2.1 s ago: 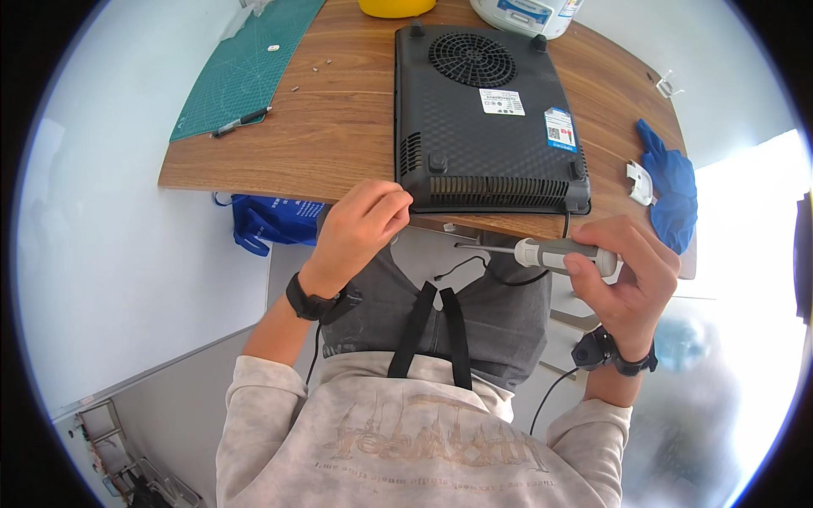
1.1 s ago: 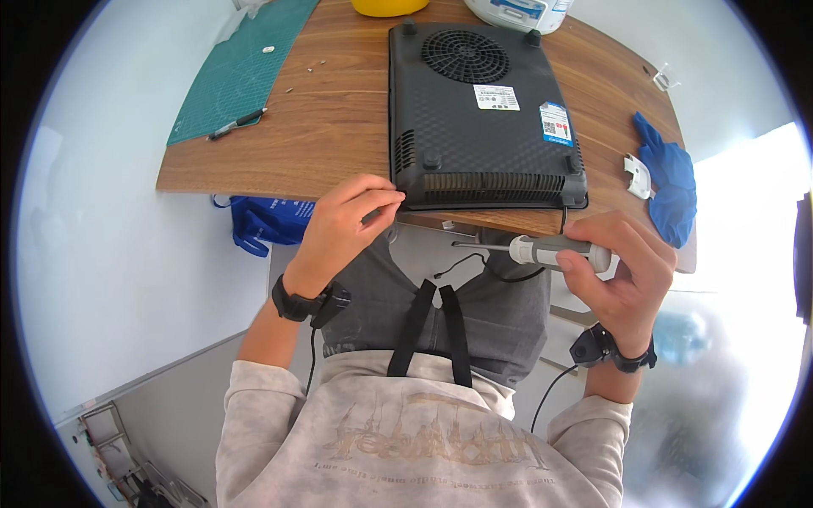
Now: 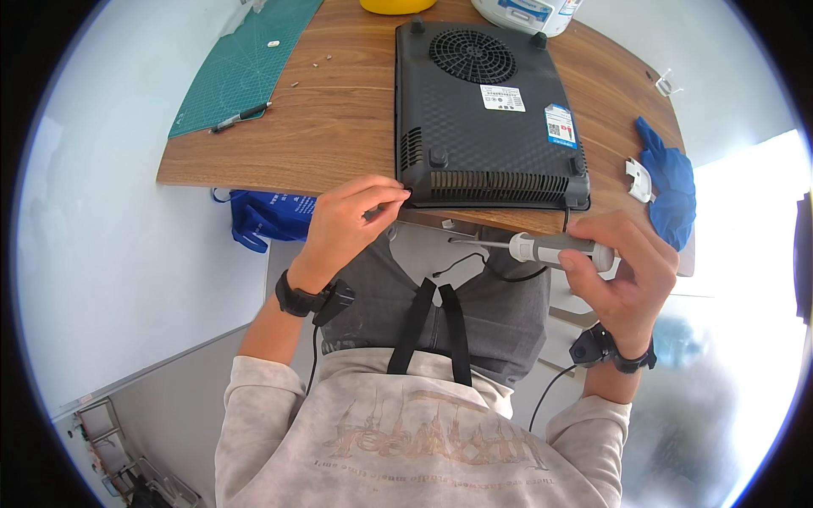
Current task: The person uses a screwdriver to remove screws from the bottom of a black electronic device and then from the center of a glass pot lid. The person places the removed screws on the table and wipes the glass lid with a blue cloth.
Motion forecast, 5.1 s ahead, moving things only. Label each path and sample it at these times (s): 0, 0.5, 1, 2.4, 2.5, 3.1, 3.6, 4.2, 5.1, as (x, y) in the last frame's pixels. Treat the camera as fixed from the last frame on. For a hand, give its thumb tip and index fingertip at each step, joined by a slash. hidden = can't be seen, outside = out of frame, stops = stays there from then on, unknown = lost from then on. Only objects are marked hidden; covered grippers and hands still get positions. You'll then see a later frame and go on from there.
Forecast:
gray and white screwdriver: (542, 248) (535, 226) (534, 228) (503, 198) (500, 198) (499, 191) (434, 159) (424, 173) (421, 134)
right hand: (555, 253)/(578, 229) (554, 236)/(579, 208) (552, 236)/(576, 209) (538, 221)/(539, 201) (536, 220)/(536, 201) (538, 209)/(527, 176) (483, 166)/(430, 123) (414, 210)/(427, 142) (405, 169)/(432, 115)

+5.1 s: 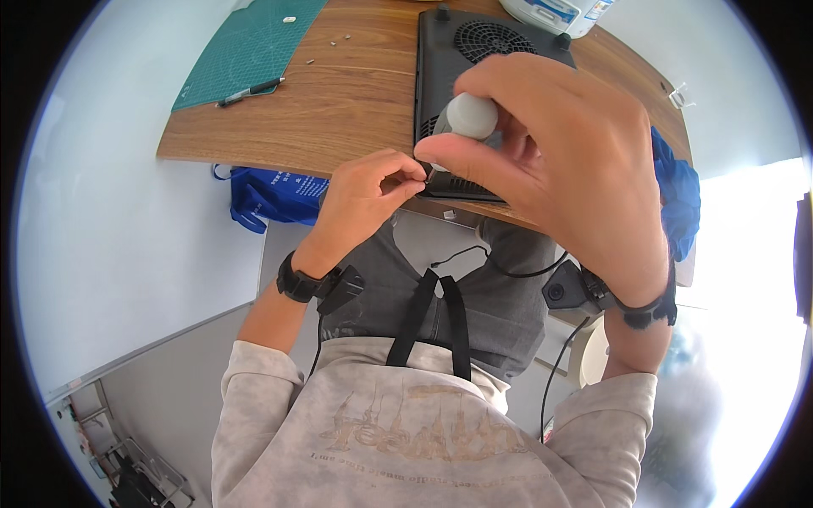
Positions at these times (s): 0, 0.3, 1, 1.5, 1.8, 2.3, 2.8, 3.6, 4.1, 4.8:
gray and white screwdriver: (462, 122) (478, 119) (480, 126) (484, 124) (483, 123) (485, 123) (483, 135) (448, 130) (445, 118) (446, 120)
left hand: (418, 185)/(415, 175) (423, 189)/(423, 175) (423, 170)/(426, 162) (426, 173)/(429, 166) (426, 173)/(428, 165) (426, 172)/(427, 165) (429, 174)/(433, 165) (428, 173)/(426, 162) (421, 170)/(424, 164) (413, 164)/(435, 160)
right hand: (441, 157)/(476, 105) (425, 131)/(513, 116) (467, 142)/(470, 96) (488, 135)/(484, 101) (491, 138)/(482, 101) (506, 131)/(481, 100) (490, 144)/(485, 114) (445, 144)/(443, 113) (437, 145)/(475, 110) (445, 139)/(433, 93)

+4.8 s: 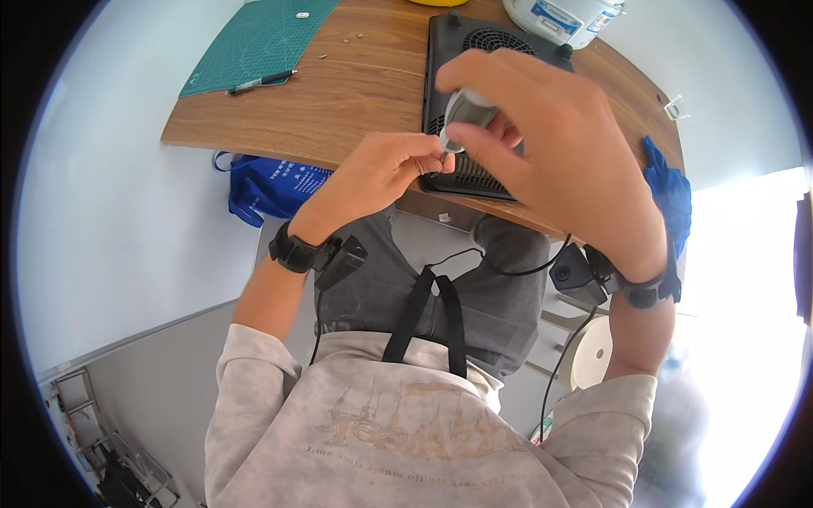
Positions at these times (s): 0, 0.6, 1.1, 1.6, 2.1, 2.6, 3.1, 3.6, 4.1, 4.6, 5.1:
gray and white screwdriver: (465, 113) (486, 108) (482, 108) (484, 102) (479, 100) (496, 124) (480, 130) (465, 129) (470, 111) (467, 113) (486, 120)
left hand: (422, 159)/(443, 156) (440, 161)/(452, 154) (441, 161)/(449, 150) (445, 159)/(455, 149) (442, 156)/(448, 151) (446, 163)/(451, 157) (442, 168)/(446, 158) (431, 167)/(442, 164) (420, 159)/(439, 162) (426, 161)/(440, 162) (439, 162)/(445, 161)
right hand: (462, 131)/(455, 88) (488, 115)/(476, 74) (502, 114)/(473, 77) (511, 100)/(481, 71) (497, 101)/(482, 72) (469, 140)/(520, 107) (451, 135)/(494, 114) (446, 157)/(467, 114) (427, 121)/(491, 105) (462, 132)/(483, 89) (449, 127)/(517, 114)

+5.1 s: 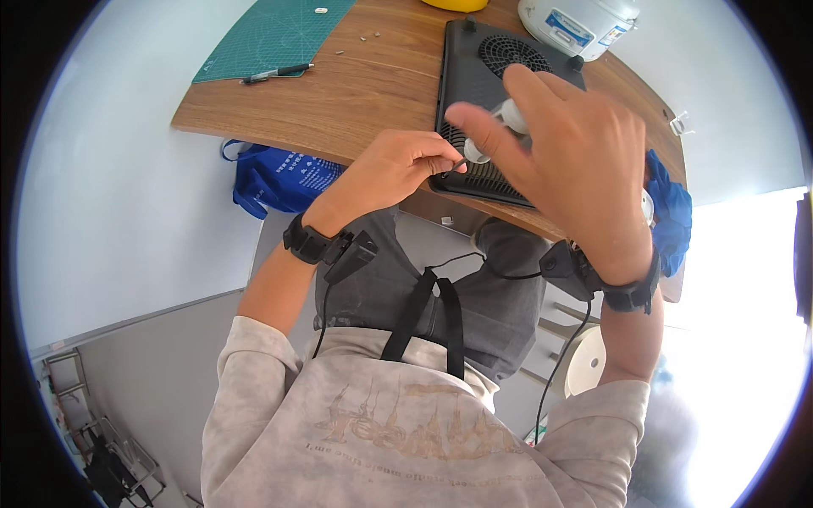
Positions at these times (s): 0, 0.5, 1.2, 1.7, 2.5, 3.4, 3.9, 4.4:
gray and white screwdriver: (502, 122) (672, 208) (607, 199) (607, 199) (636, 188) (625, 177) stops
black induction cooktop: (486, 91) (486, 91) (526, 122) (522, 118) (508, 124) stops
small white plastic piece: (321, 10) (321, 10) (321, 10) (321, 10) (321, 10) (321, 10) (318, 25) (390, 39)
left hand: (450, 163)/(456, 162) (455, 156)/(466, 130) (477, 158)/(474, 137) (475, 151)/(470, 133) (423, 158)/(424, 132) (344, 66)/(345, 65) (315, 27)/(318, 17) (386, 44)/(378, 45)
right hand: (466, 126)/(531, 118) (665, 165)/(670, 158) (587, 184)/(593, 166) (588, 183)/(593, 170) (622, 189)/(634, 169) (616, 191)/(629, 165) (601, 219)/(607, 198) (601, 215)/(602, 201)

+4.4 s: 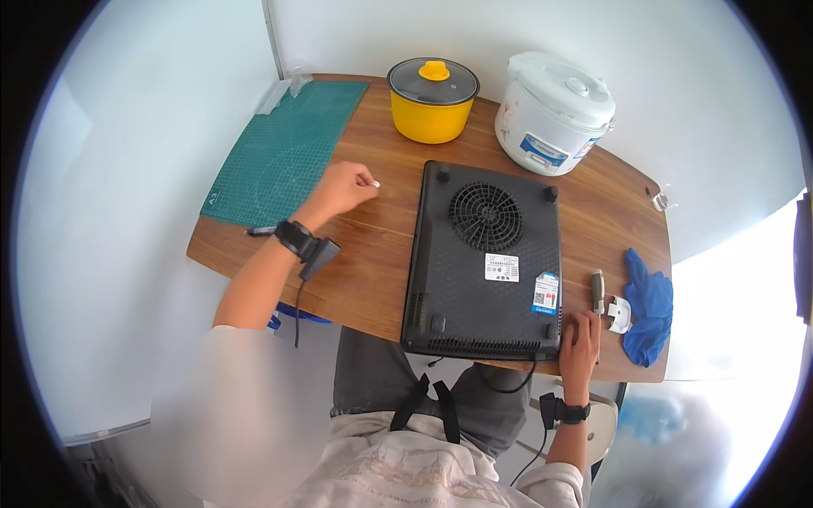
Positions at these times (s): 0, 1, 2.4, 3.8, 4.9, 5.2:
black induction cooktop: (485, 262) (489, 265) (427, 325) (278, 144) stops
small white plastic piece: (376, 184) (397, 221) stops
black power cord: (518, 389) (518, 389) (518, 389) (518, 389) (518, 389) (290, 293)
left hand: (373, 188)/(367, 185) (429, 290)/(411, 256) (330, 346)/(327, 305) (210, 167)/(220, 171) (232, 192)/(228, 189) (301, 336)/(303, 329)
right hand: (573, 328)/(575, 316) (567, 308)/(566, 296) (522, 371)/(513, 334) (312, 159)/(323, 169) (318, 180)/(329, 173) (364, 239)/(354, 235)

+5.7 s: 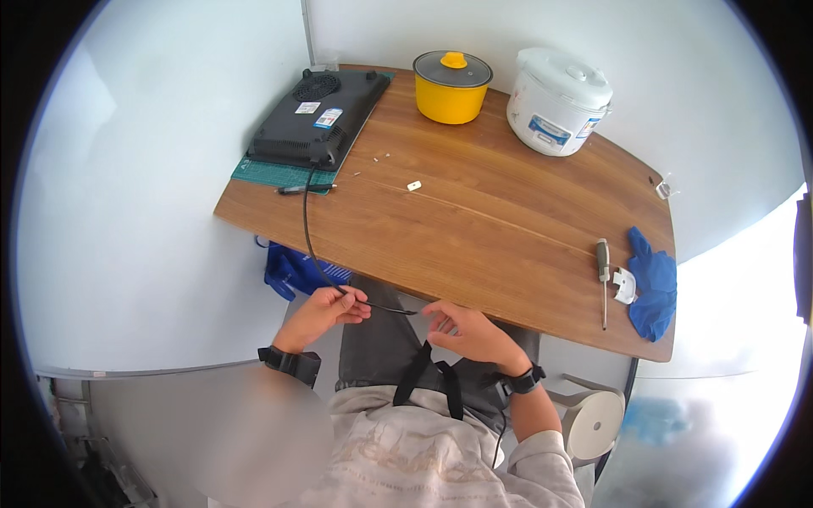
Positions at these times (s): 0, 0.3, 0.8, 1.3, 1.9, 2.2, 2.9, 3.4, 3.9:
black power cord: (320, 272) (323, 279) (301, 294) (363, 321) (246, 79) (275, 67) (295, 100) (229, 165) (229, 165)
left hand: (351, 294)/(362, 299) (291, 270)/(308, 271) (233, 275)/(248, 294) (351, 339)/(360, 325) (231, 101)/(242, 109) (263, 76)/(265, 82) (279, 115)/(270, 113) (420, 63)/(414, 60) (452, 58)/(447, 57)
right hand: (430, 335)/(426, 317) (419, 342)/(422, 331) (446, 359)/(428, 335) (425, 311)/(391, 291) (483, 300)/(489, 275) (486, 299)/(492, 283) (483, 302)/(489, 285) (480, 299)/(486, 284) (476, 307)/(483, 292)

